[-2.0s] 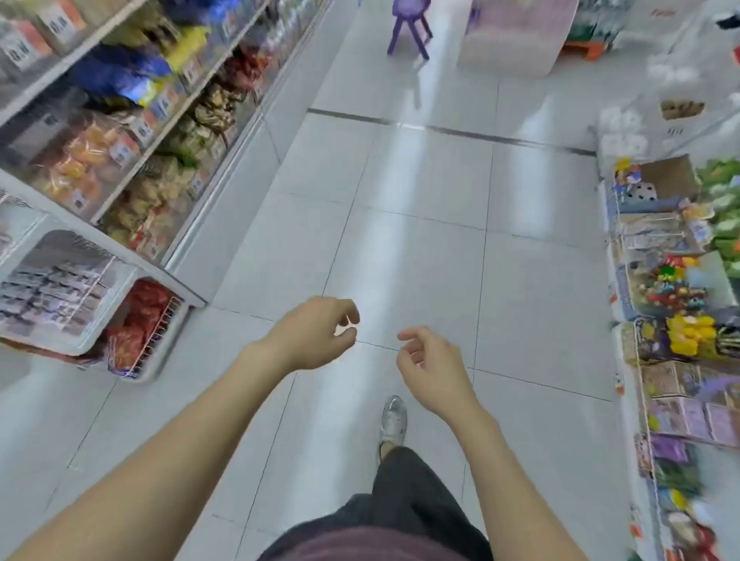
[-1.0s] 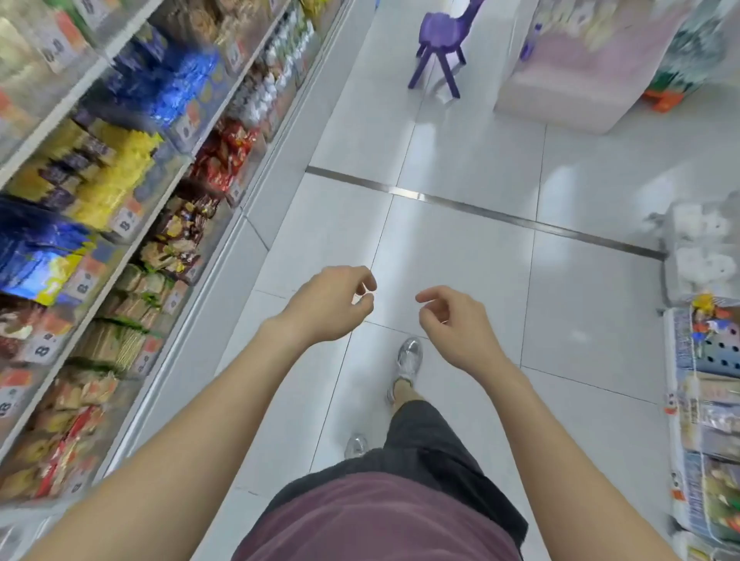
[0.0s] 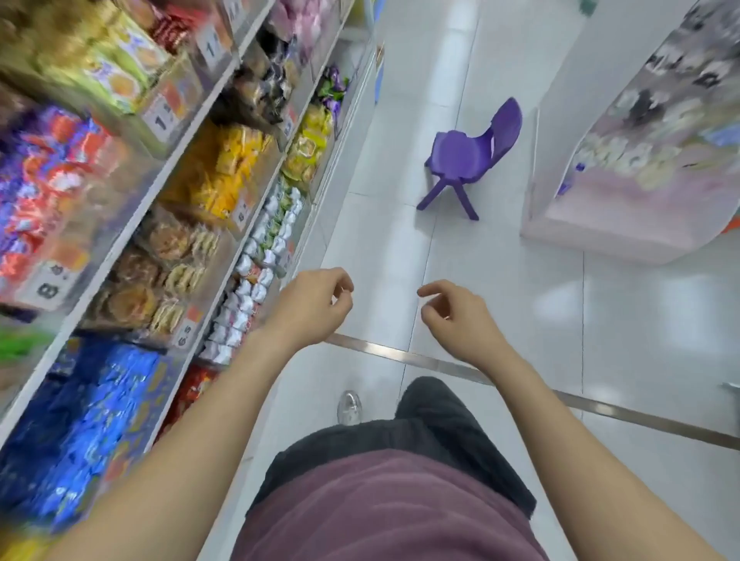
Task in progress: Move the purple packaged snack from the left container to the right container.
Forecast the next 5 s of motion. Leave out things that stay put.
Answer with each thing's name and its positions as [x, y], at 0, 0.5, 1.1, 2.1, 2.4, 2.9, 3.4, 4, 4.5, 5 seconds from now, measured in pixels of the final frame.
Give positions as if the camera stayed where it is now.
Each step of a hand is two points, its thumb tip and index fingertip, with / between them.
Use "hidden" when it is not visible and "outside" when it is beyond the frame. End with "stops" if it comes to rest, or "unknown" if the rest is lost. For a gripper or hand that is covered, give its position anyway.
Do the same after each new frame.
left hand: [345, 293]/[351, 295] [398, 100]/[399, 105] outside/[369, 5] [353, 38]/[351, 43] [342, 76]/[338, 78] [350, 91]/[342, 96] [349, 96]/[344, 99] [345, 93]/[342, 99] [357, 97]/[355, 98] [366, 73]/[363, 75]
right hand: [432, 311]/[418, 298] [459, 108]/[448, 102] outside [356, 22]/[353, 30] [341, 64]/[338, 67] [358, 76]/[353, 78] [353, 83]/[346, 79] [350, 85]/[351, 80] [362, 88]/[362, 83] [357, 55]/[353, 56]

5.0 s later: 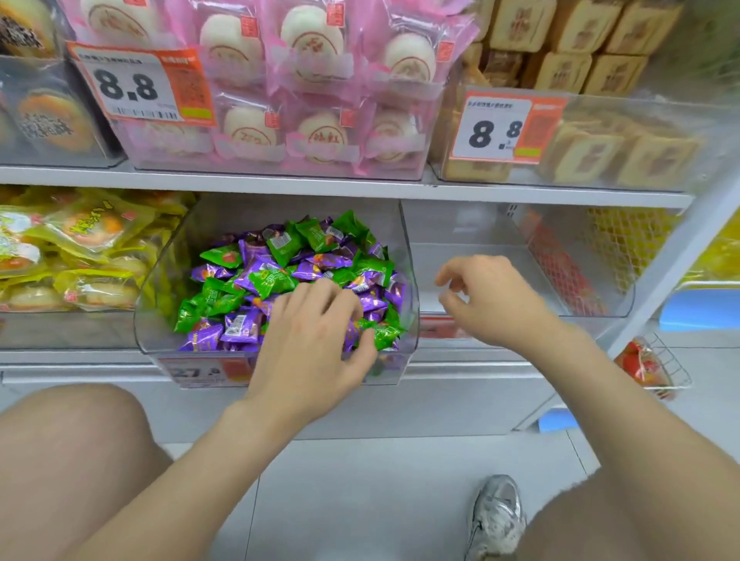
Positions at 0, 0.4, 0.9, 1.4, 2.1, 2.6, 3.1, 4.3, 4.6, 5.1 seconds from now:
clear plastic bin with red price tag: [515, 278] [511, 277] [509, 281] [511, 285] [527, 294] stops
purple snack packet: hidden hidden hidden hidden hidden hidden [369, 288] [479, 291] [479, 265] [431, 260]
purple snack packet: hidden hidden hidden hidden hidden [356, 330] [355, 294] [464, 281] [452, 250] [454, 247]
left hand: [365, 333]/[352, 325] [429, 335]/[421, 293] [418, 366]/[414, 294] [413, 357]/[410, 292] [354, 369]/[340, 354] [365, 352]/[329, 350] [365, 312]/[340, 292] [425, 298]/[412, 274] [418, 261]/[412, 250] [431, 268]/[420, 267]
right hand: [443, 292]/[438, 284] [486, 320]/[488, 319] [507, 312]/[492, 314] [517, 296]/[498, 300] [402, 307]/[406, 265] [418, 310]/[414, 289] [369, 287]/[359, 270] [452, 294]/[443, 286] [460, 272]/[460, 265] [423, 267]/[425, 261]

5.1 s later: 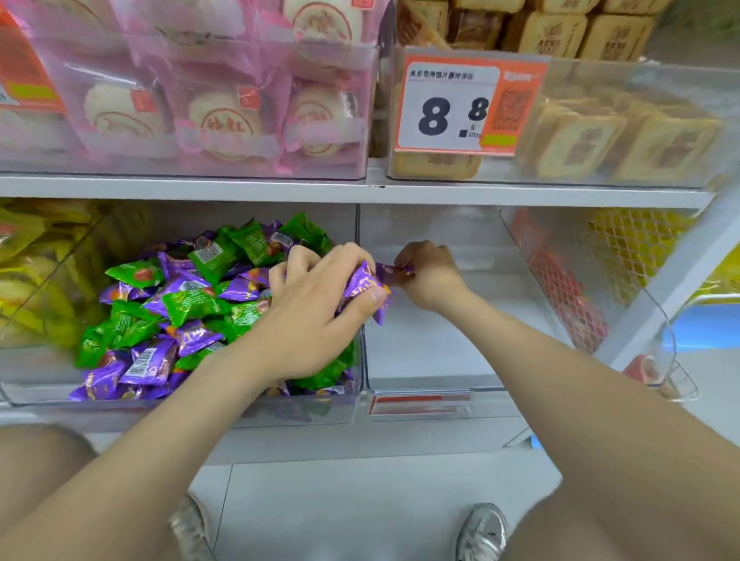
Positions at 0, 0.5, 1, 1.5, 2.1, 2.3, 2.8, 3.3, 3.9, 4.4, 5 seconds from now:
purple snack packet: [394, 272] [381, 260] [381, 281] [381, 281] [381, 281] [381, 281] [380, 280] [382, 277] stops
purple snack packet: [364, 289] [335, 261] [331, 261] [402, 258] [379, 264] stops
purple snack packet: hidden hidden hidden hidden hidden hidden hidden hidden [260, 276] [260, 276] [259, 294]
left hand: [382, 290]/[370, 286] [336, 269]/[333, 259] [328, 269]/[335, 254] [371, 291]/[355, 269] [375, 299]/[361, 268] [375, 299]/[361, 266] [375, 299]/[361, 269] [375, 298]/[360, 269] [353, 293]/[350, 280] [266, 308]/[264, 276] [277, 294]/[281, 270]
right hand: [393, 276]/[397, 268] [398, 264]/[387, 262] [399, 242]/[389, 249] [402, 263]/[400, 248] [398, 274]/[389, 263] [400, 268]/[395, 253] [376, 290]/[392, 278] [393, 272]/[404, 281] [385, 277]/[405, 274] [391, 251]/[390, 255] [321, 328]/[310, 323]

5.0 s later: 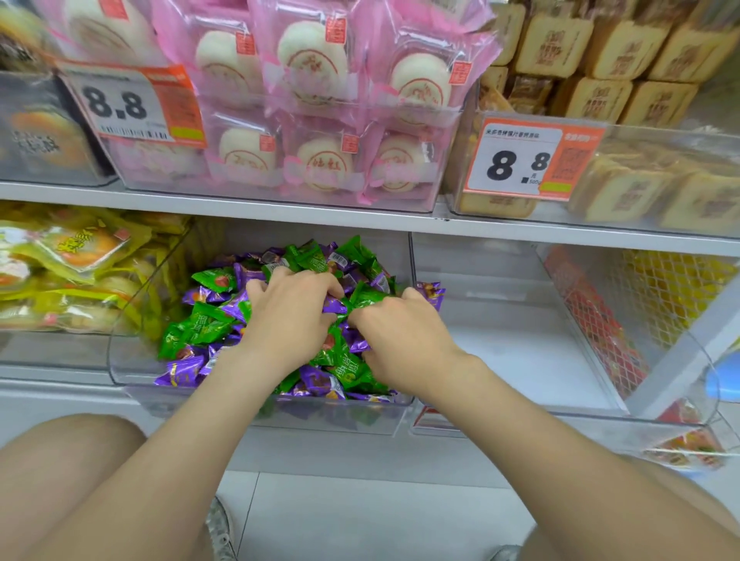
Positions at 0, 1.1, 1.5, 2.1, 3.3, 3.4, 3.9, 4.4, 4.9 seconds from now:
purple snack packet: [358, 341] [452, 296] [464, 301] [427, 305] stops
purple snack packet: [332, 305] [434, 293] [404, 292] [399, 294] [456, 307] [466, 309] [431, 322] [430, 316] [431, 316]
left hand: [336, 308]/[341, 287] [430, 304]/[436, 285] [408, 283]/[408, 271] [392, 286]/[394, 278] [438, 303]/[433, 278] [425, 304]/[417, 280] [394, 312]/[406, 306] [379, 319]/[385, 315] [359, 314]/[359, 296]
right hand: [375, 342]/[366, 336] [457, 285]/[441, 288] [449, 304]/[460, 296] [434, 310]/[427, 300] [458, 303]/[450, 292] [469, 309]/[464, 294] [429, 323]/[426, 314] [429, 323]/[420, 307] [429, 318]/[422, 308]

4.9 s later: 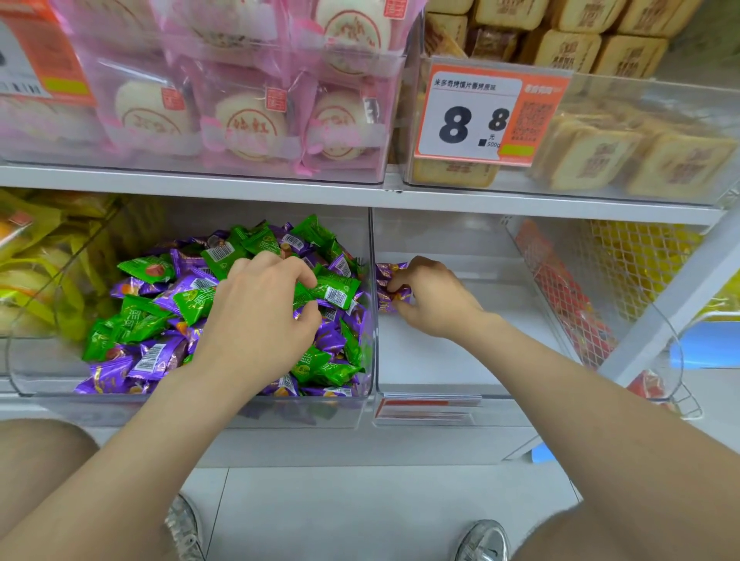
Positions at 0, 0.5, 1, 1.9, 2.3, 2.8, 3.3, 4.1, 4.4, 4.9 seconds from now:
purple snack packet: hidden [327, 333] [318, 327] [387, 291] [417, 299] [396, 308] stops
purple snack packet: hidden hidden [252, 285] [318, 260] [341, 278] [336, 282] [333, 280] [334, 283] [336, 280] [394, 284]
left hand: [312, 301]/[312, 280] [248, 308]/[277, 272] [248, 280]/[269, 259] [375, 300]/[380, 263] [344, 279]/[353, 247] [346, 285]/[350, 258] [339, 283]/[348, 251] [343, 285]/[349, 260] [346, 289]/[345, 255] [374, 305]/[386, 257]
right hand: [395, 301]/[387, 290] [345, 316]/[317, 316] [328, 338]/[303, 315] [402, 282]/[386, 284] [426, 304]/[408, 290] [403, 308]/[385, 297] [404, 312]/[388, 292] [398, 315]/[401, 313] [398, 297]/[404, 301] [411, 295]/[404, 280]

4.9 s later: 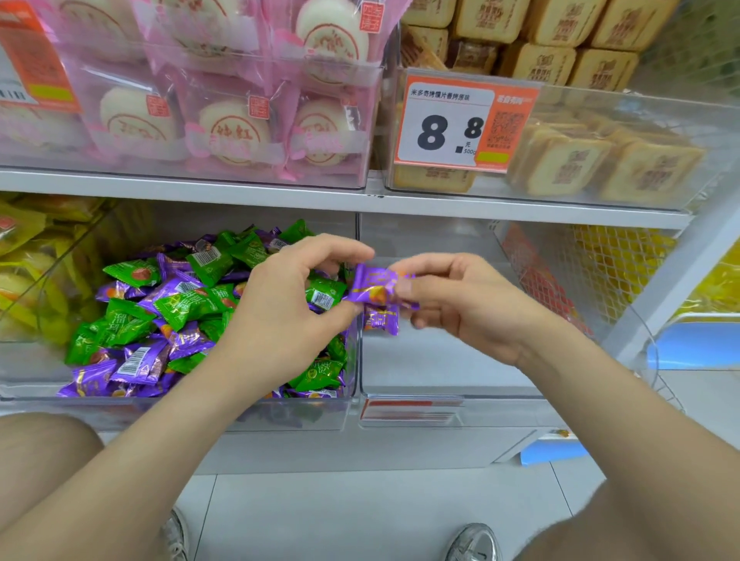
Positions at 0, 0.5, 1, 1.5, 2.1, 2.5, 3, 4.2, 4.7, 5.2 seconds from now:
purple snack packet: [377, 287] [382, 327] [382, 326] [381, 326] [384, 323] [384, 322] [383, 323] hidden hidden [377, 329]
purple snack packet: hidden hidden hidden hidden hidden hidden [317, 394] [312, 393] [310, 294] [397, 342]
purple snack packet: hidden hidden hidden hidden hidden hidden hidden [246, 356] [250, 296] [311, 311]
left hand: [357, 308]/[368, 260] [335, 300]/[354, 287] [332, 301]/[349, 293] [334, 299]/[352, 295] [334, 299]/[354, 294] [334, 299]/[354, 296] [323, 292]/[339, 286] [258, 362]/[260, 341] [274, 310]/[289, 285] [318, 315]/[326, 297]
right hand: [394, 297]/[387, 283] [393, 331]/[389, 318] [394, 331]/[393, 319] [388, 334]/[385, 305] [381, 336]/[381, 303] [376, 332]/[382, 307] [373, 339]/[377, 315] [302, 400]/[300, 386] [318, 307]/[318, 290] [406, 344]/[398, 326]

